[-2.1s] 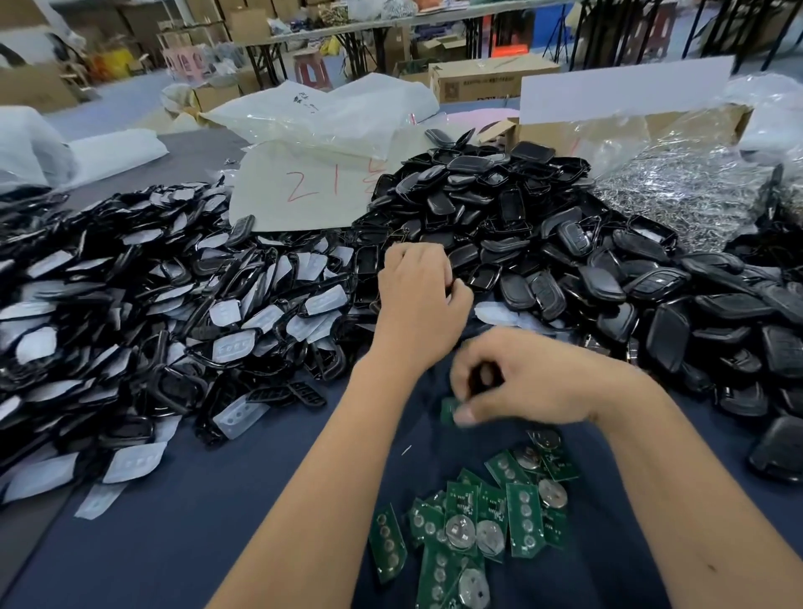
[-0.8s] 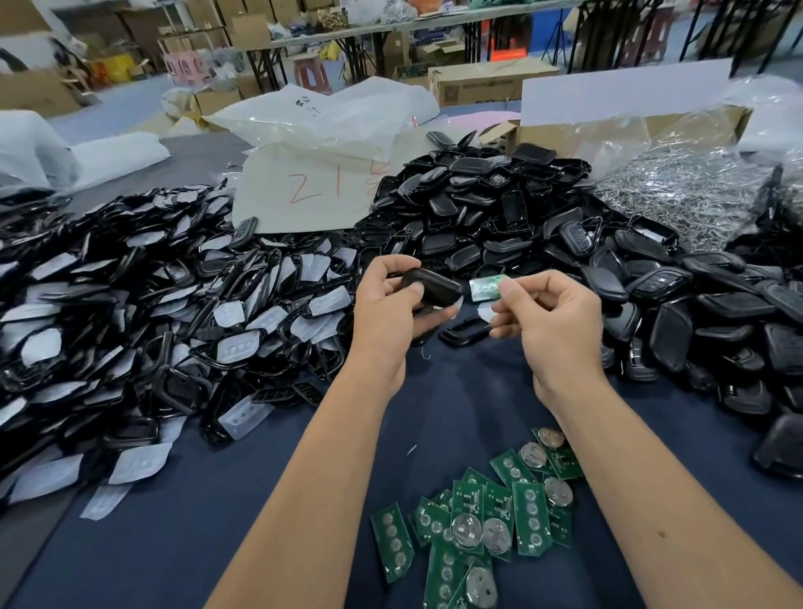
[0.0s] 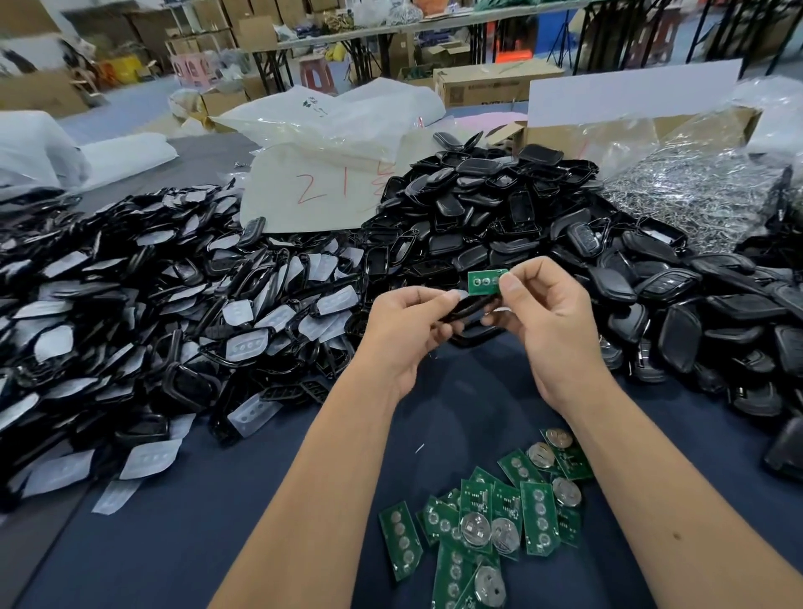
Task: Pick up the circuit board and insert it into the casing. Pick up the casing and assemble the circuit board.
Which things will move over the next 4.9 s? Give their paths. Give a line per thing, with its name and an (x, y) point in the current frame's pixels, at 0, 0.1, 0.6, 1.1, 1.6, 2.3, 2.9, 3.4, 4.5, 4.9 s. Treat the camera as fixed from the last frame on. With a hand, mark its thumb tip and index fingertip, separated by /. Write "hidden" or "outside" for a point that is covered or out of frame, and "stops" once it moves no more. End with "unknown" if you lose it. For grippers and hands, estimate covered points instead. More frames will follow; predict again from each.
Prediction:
green circuit board: (487, 281) (480, 289) (492, 282) (469, 306) (467, 310) (448, 355) stops
black key fob casing: (467, 306) (463, 304) (467, 304) (458, 312) (470, 306) (449, 360) stops
black key fob cover with button pad: hidden hidden hidden hidden hidden hidden hidden (158, 296) (451, 296) (461, 284)
left hand: (455, 297)/(456, 305) (451, 285)/(449, 297) (441, 298)/(450, 301) (445, 301)/(453, 306) (459, 318)/(452, 308) (444, 321)/(444, 315) (206, 275)/(218, 286) (154, 313)/(145, 295) (434, 304)/(436, 299) (441, 294)/(446, 301)
right hand: (501, 279)/(501, 291) (496, 284)/(496, 296) (504, 277)/(508, 285) (480, 297)/(490, 298) (471, 307)/(497, 301) (443, 360)/(477, 358) (221, 292)/(231, 294) (191, 275)/(186, 282) (461, 297)/(454, 279) (474, 287)/(475, 269)

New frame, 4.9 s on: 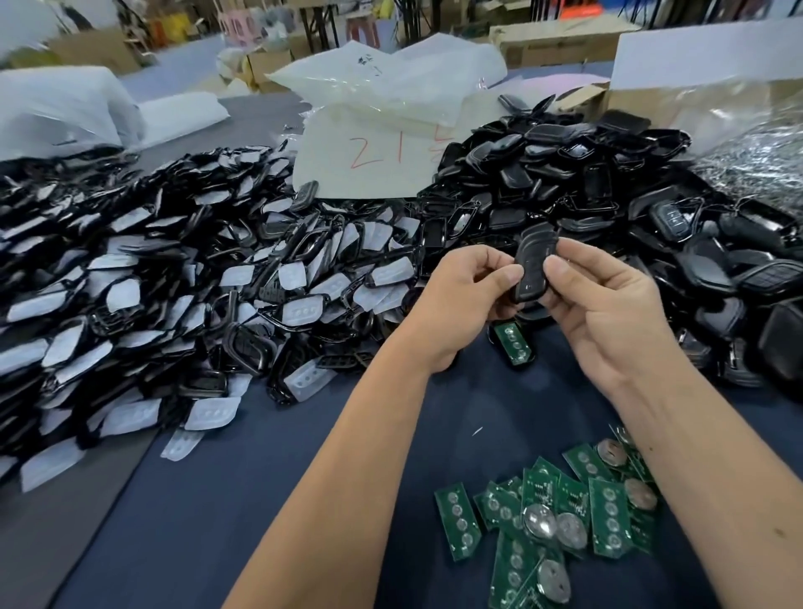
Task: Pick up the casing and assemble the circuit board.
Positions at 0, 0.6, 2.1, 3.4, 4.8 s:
green circuit board: (512, 342) (513, 344) (480, 282) hidden hidden
black key fob casing: (513, 344) (514, 346) (479, 283) (521, 292) (506, 283)
black key fob cover with button pad: (533, 262) (573, 262) (520, 288) (531, 286) (506, 274)
left hand: (509, 272)/(514, 280) (532, 338)/(481, 307) (477, 295)/(485, 289) (528, 307)/(529, 304) (518, 305)/(507, 284)
right hand: (550, 266)/(550, 247) (580, 254)/(575, 246) (542, 278)/(517, 267) (530, 275)/(540, 279) (531, 265)/(533, 297)

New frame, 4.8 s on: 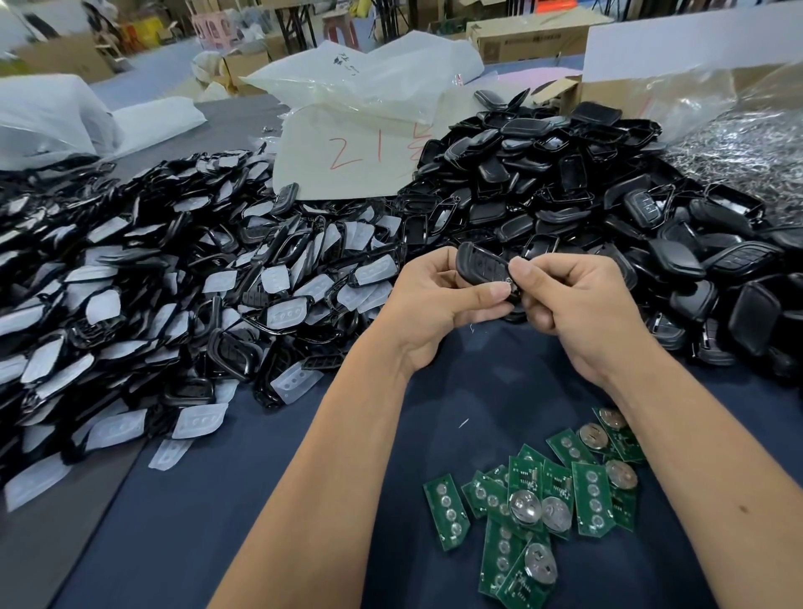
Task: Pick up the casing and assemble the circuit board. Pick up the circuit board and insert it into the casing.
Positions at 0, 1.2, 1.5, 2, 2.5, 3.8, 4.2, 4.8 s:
black key fob casing: (486, 276) (686, 305) (747, 314) stops
black key fob cover with button pad: (486, 267) (686, 296) (748, 305) stops
green circuit board: (447, 511) (447, 511) (447, 511) (443, 515) (378, 450) (475, 285) (472, 291) (474, 284)
black key fob casing: hidden (425, 340) (425, 337) (425, 333) (408, 298) (468, 287) (467, 283) (474, 282)
left hand: (499, 297)/(489, 278) (658, 206)/(660, 232) (511, 231)/(520, 252) (443, 334)/(434, 296) (403, 274)/(387, 275) (448, 286)/(446, 286) (450, 289)/(440, 290) (465, 293)/(438, 282)
right hand: (509, 258)/(513, 289) (732, 212)/(662, 241) (494, 288)/(510, 325) (443, 527)/(453, 457) (388, 436)/(404, 430) (489, 280)/(489, 278) (484, 288)/(490, 287) (480, 286)/(487, 270)

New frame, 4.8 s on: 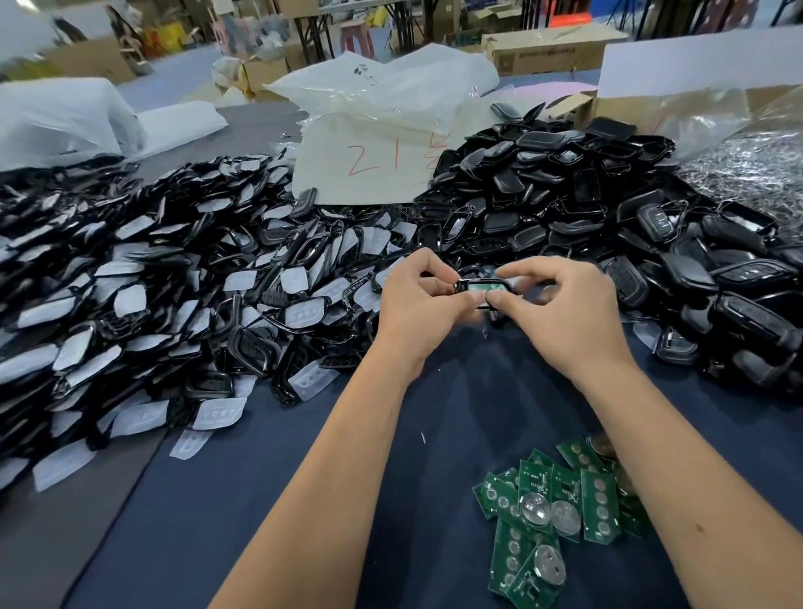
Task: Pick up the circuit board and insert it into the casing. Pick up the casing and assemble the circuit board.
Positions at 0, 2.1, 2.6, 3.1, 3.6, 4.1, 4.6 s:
green circuit board: (484, 290) hidden (161, 258) (503, 347) (502, 340) stops
black key fob casing: (484, 288) hidden (150, 258) (502, 347) stops
black key fob cover with button pad: hidden hidden (237, 221) (506, 246) (510, 279) (513, 270) (507, 273)
right hand: (489, 292)/(497, 277) (140, 289)/(123, 306) (245, 220)/(240, 201) (514, 242)/(523, 228) (521, 279)/(527, 263) (527, 277)/(528, 252) (520, 274)/(527, 260)

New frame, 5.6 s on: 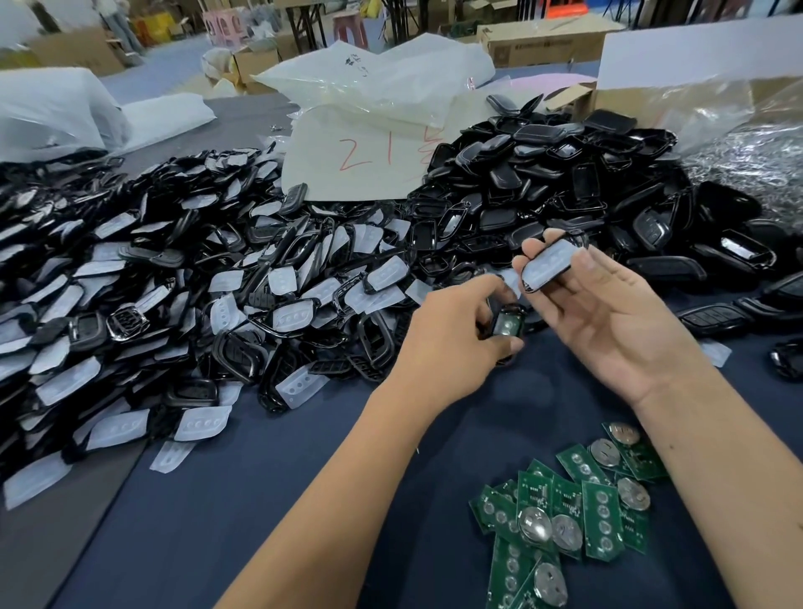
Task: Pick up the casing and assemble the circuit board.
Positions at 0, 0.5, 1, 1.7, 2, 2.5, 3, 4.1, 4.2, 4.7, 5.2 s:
green circuit board: (508, 326) (471, 288) (465, 291) (475, 291) (498, 288) hidden hidden hidden hidden hidden hidden
black key fob casing: (508, 329) (472, 289) (467, 292) (475, 292) (497, 296) (505, 308) (510, 303) (518, 299) (519, 299) (514, 299) (514, 294)
black key fob cover with button pad: (550, 262) (513, 293) (511, 296) (506, 299) (515, 291) (515, 296) (515, 298) (518, 292) (518, 293) (514, 293) (514, 287)
left hand: (517, 339)/(508, 306) (472, 295)/(460, 270) (468, 299)/(465, 292) (474, 297)/(473, 292) (495, 301)/(498, 295) (514, 320)/(518, 307) (506, 323)/(521, 309) (502, 303)/(504, 287) (508, 322)/(505, 288) (511, 323)/(500, 290) (489, 292)/(496, 284)
right hand: (573, 255)/(548, 239) (529, 284)/(508, 275) (531, 284)/(507, 280) (517, 287)/(507, 282) (513, 286)/(511, 277) (504, 289)/(517, 278) (523, 283)/(521, 257) (514, 310)/(512, 273) (516, 306)/(515, 274) (517, 308)/(513, 275) (517, 292)/(514, 266)

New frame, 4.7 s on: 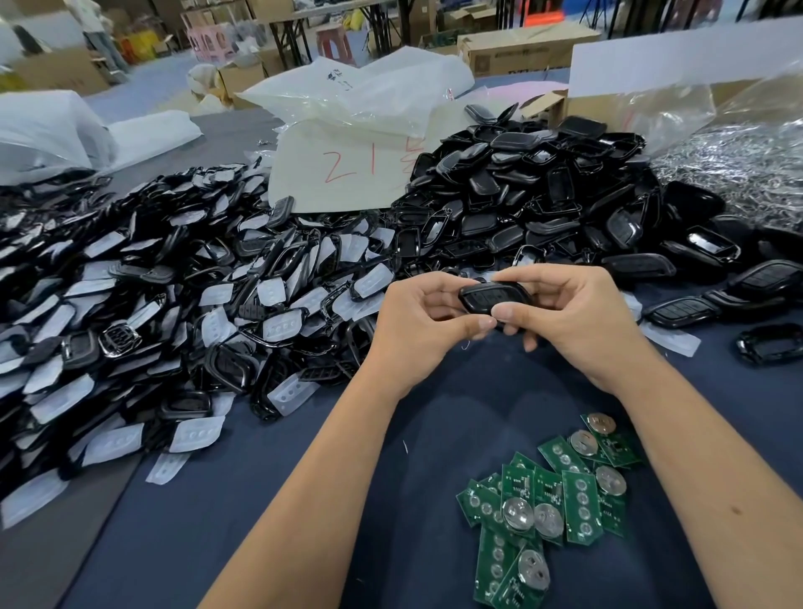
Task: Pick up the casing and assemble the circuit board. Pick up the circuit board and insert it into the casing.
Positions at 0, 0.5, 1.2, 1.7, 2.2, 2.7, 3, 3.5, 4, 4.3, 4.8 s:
black key fob casing: (493, 301) (492, 296) (497, 297) (505, 290) (500, 277) (501, 280) (563, 242) (563, 259) (563, 274) (530, 274) hidden
black key fob cover with button pad: (493, 295) (494, 290) (497, 291) (505, 285) (500, 271) (501, 273) (565, 237) (564, 254) (563, 269) (530, 268) hidden
left hand: (492, 324)/(480, 293) (470, 295)/(476, 287) (473, 300)/(476, 284) (491, 304)/(493, 261) (506, 292)/(492, 280) (505, 294)/(495, 284) (566, 258)/(557, 253) (469, 263)/(480, 255) (456, 261)/(464, 253) (504, 275)/(499, 255) (533, 290)/(542, 267)
right hand: (496, 310)/(492, 278) (497, 294)/(492, 269) (499, 303)/(497, 279) (503, 301)/(502, 267) (523, 258)/(520, 289) (521, 261)/(532, 295) (588, 232)/(566, 271) (609, 245)/(592, 251) (568, 272)/(576, 252) (566, 256)/(544, 257) (611, 258)/(616, 248)

